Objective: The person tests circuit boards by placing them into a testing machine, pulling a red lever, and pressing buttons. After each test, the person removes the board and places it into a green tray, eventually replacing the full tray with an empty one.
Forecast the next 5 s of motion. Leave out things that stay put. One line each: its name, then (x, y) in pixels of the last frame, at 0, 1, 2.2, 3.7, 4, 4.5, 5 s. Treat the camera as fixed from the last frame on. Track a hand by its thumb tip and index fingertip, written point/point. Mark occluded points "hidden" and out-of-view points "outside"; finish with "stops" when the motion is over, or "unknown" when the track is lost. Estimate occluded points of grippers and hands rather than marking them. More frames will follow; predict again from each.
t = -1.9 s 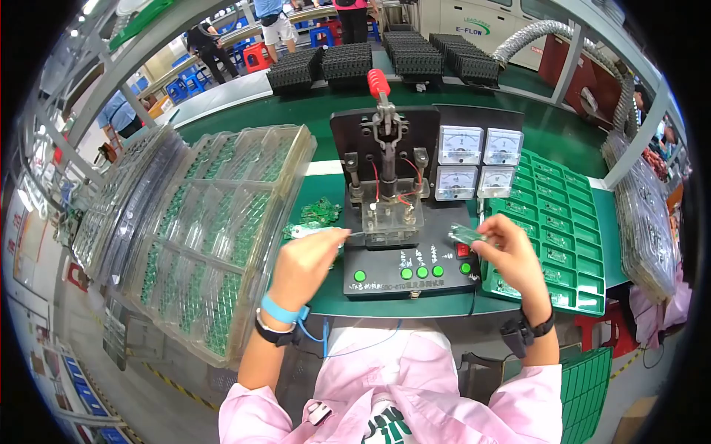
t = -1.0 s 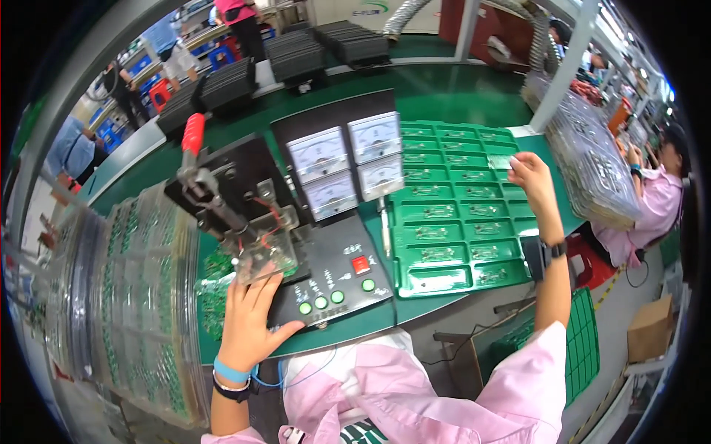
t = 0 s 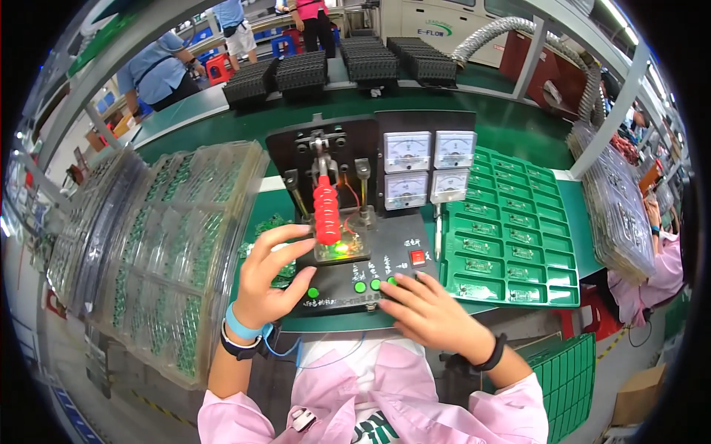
red clamp lever: (327, 211) (341, 213) (343, 89) (305, 199) (328, 213) stops
small green circuit board: (339, 251) (339, 251) (341, 250) (538, 202) hidden hidden hidden
small green circuit board: hidden hidden (277, 254) (339, 251) (339, 251) (339, 251) hidden
left hand: (307, 269)/(302, 237) (317, 292)/(328, 230) (276, 261)/(278, 249) (326, 197)/(326, 144) (321, 272)/(325, 235) (313, 294)/(316, 236) (316, 292)/(317, 235)
right hand: (396, 324)/(383, 301) (343, 222)/(327, 147) (364, 247)/(367, 233) (542, 202)/(543, 192) (461, 258)/(458, 235) (381, 313)/(371, 293) (339, 291)/(316, 267)

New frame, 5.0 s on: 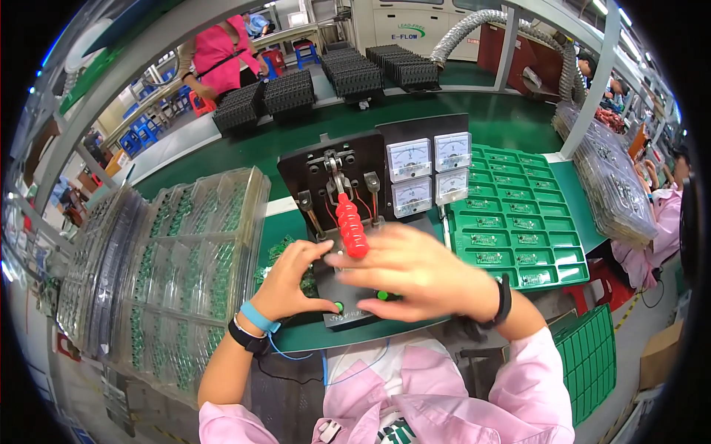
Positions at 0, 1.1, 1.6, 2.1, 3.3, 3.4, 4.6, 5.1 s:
small green circuit board: hidden (393, 245) (470, 239) (556, 222) (547, 200) (547, 200) hidden hidden
small green circuit board: hidden (333, 293) (355, 260) (346, 259) (361, 262) stops
left hand: (341, 305)/(335, 249) (320, 298)/(324, 281) (367, 297)/(368, 263) (376, 322)/(364, 263) (340, 295)/(328, 259) (342, 299)/(333, 256) (301, 270)/(297, 258) (305, 259)/(302, 247)
right hand: (366, 299)/(343, 279) (400, 260)/(409, 249) (477, 250)/(480, 238) (566, 218)/(567, 214) (411, 313)/(409, 283) (409, 317)/(406, 288) (391, 185)/(392, 154) (373, 261)/(381, 247)

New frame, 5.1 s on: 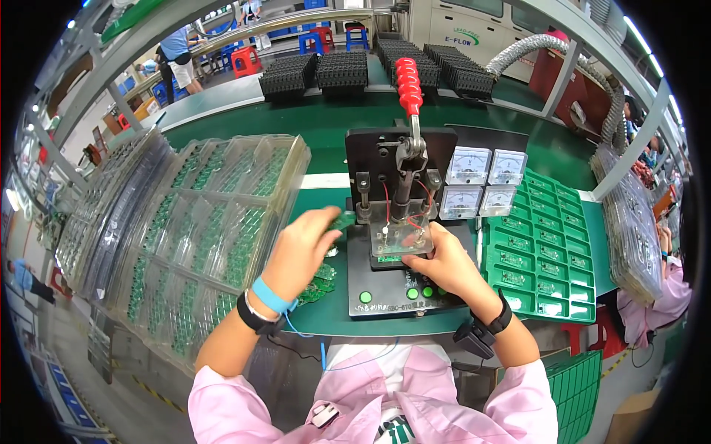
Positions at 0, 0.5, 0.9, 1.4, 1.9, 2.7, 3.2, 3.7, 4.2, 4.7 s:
red clamp lever: (409, 85) (409, 85) (409, 85) (409, 85) (409, 85) (428, 187) (420, 219) (420, 219) (420, 219) (452, 120)
small green circuit board: (393, 259) (484, 250) (513, 259) (547, 256) (570, 237) hidden hidden hidden hidden hidden
small green circuit board: (342, 221) (390, 272) (403, 252) (400, 254) stops
left hand: (339, 242)/(339, 229) (367, 283)/(378, 271) (383, 279)/(403, 269) (387, 302)/(407, 281) (395, 335)/(415, 295) (360, 272)/(370, 243) (368, 301)/(382, 244) (361, 307)/(379, 243) (369, 302)/(379, 241) (376, 284)/(379, 224)
right hand: (406, 258)/(416, 246) (487, 259)/(497, 255) (517, 269)/(525, 267) (552, 258)/(559, 250) (579, 228)/(580, 224) (431, 255)/(401, 152) (429, 316)/(432, 294) (420, 315)/(419, 300) (426, 277)/(431, 258) (410, 130)/(436, 61)

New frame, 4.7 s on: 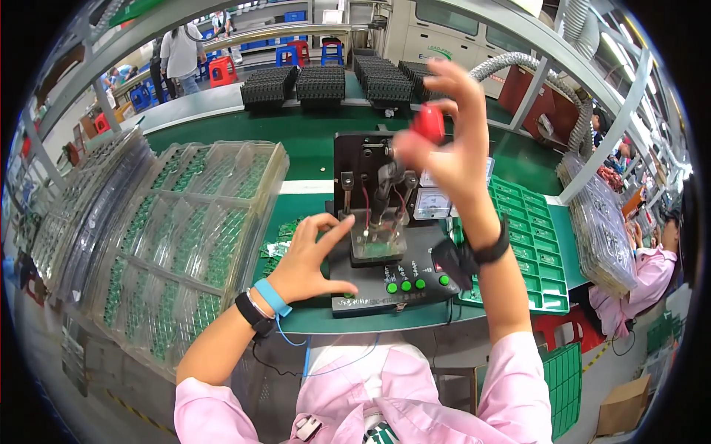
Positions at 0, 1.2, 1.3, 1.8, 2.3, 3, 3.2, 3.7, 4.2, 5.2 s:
red clamp lever: (428, 124) (367, 107) (367, 107) (367, 107) (369, 107) (404, 209) stops
small green circuit board: (377, 252) (505, 224) (535, 238) hidden hidden hidden hidden hidden hidden hidden
small green circuit board: hidden (288, 208) (294, 201) (378, 255) (378, 248) (373, 254) stops
left hand: (356, 281)/(357, 223) (282, 220)/(285, 208) (289, 209)/(291, 197) (351, 276)/(368, 256) (376, 288)/(379, 259) (341, 315)/(349, 290) (339, 317)/(345, 288) (343, 327)/(344, 294) (348, 327)/(346, 298) (302, 207)/(299, 197)
right hand: (391, 133)/(417, 75) (507, 229)/(509, 224) (540, 235)/(541, 231) (517, 199)/(524, 182) (380, 137)/(385, 113) (411, 318)/(420, 293) (400, 322)/(401, 298) (375, 285)/(371, 254) (376, 299)/(364, 282) (380, 251)/(383, 238)

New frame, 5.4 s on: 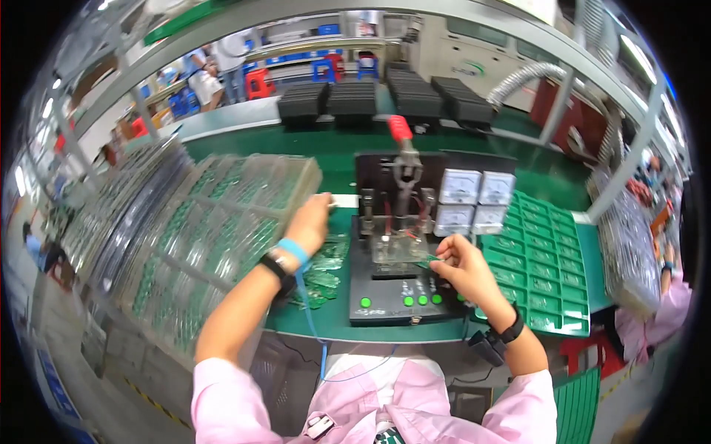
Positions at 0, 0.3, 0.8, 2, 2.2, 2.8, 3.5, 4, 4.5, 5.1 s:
small green circuit board: (429, 261) (568, 268) (567, 293) (571, 270) (571, 270) (571, 270) hidden hidden hidden hidden
small green circuit board: (332, 206) (330, 256) (398, 267) (389, 268) (389, 268) (389, 268) (389, 268) (402, 263) (572, 295) hidden
small green circuit board: hidden hidden hidden hidden hidden hidden (334, 245) (334, 246) (331, 242) (347, 257)
left hand: (318, 217)/(324, 204) (316, 260)/(324, 250) (378, 292)/(398, 270) (360, 288)/(364, 257) (361, 295)/(364, 251) (359, 308)/(371, 251) (330, 251)/(327, 240) (335, 262)/(338, 245) (325, 261)/(330, 245) (335, 257)/(338, 251)
right hand: (433, 263)/(439, 251) (568, 266)/(574, 264) (573, 290)/(578, 286) (419, 319)/(425, 286) (411, 333)/(416, 307) (409, 322)/(411, 294) (433, 232)/(436, 219) (405, 266)/(412, 255) (576, 291)/(581, 288) (539, 258)/(540, 251)

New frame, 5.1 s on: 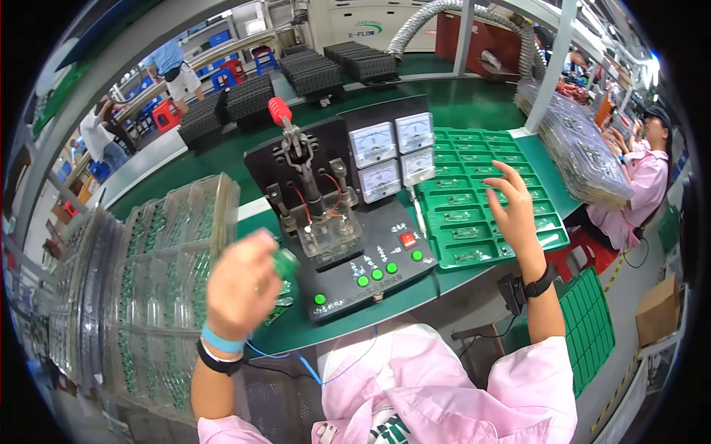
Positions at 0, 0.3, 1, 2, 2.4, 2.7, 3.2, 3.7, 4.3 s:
red clamp lever: (279, 111) (279, 111) (279, 109) (323, 212) (323, 212) (323, 212) (278, 105) (287, 111) (287, 111)
small green circuit board: (283, 262) (334, 249) (340, 247) (335, 253) (335, 253) (335, 253) (335, 253) (333, 256) (463, 222)
small green circuit board: hidden hidden hidden hidden hidden hidden hidden (272, 248) (342, 282)
left hand: (273, 267)/(273, 260) (328, 275)/(332, 257) (360, 305)/(339, 247) (319, 293)/(313, 246) (322, 307)/(312, 242) (323, 302)/(308, 239) (293, 271)/(279, 236) (267, 255)/(267, 245) (305, 286)/(317, 269)
right hand: (495, 189)/(493, 181) (407, 187)/(400, 177) (272, 121)/(285, 95) (389, 297)/(376, 271) (392, 304)/(379, 287) (391, 304)/(380, 289) (298, 201)/(272, 160) (362, 250)/(358, 235) (474, 219)/(477, 210)

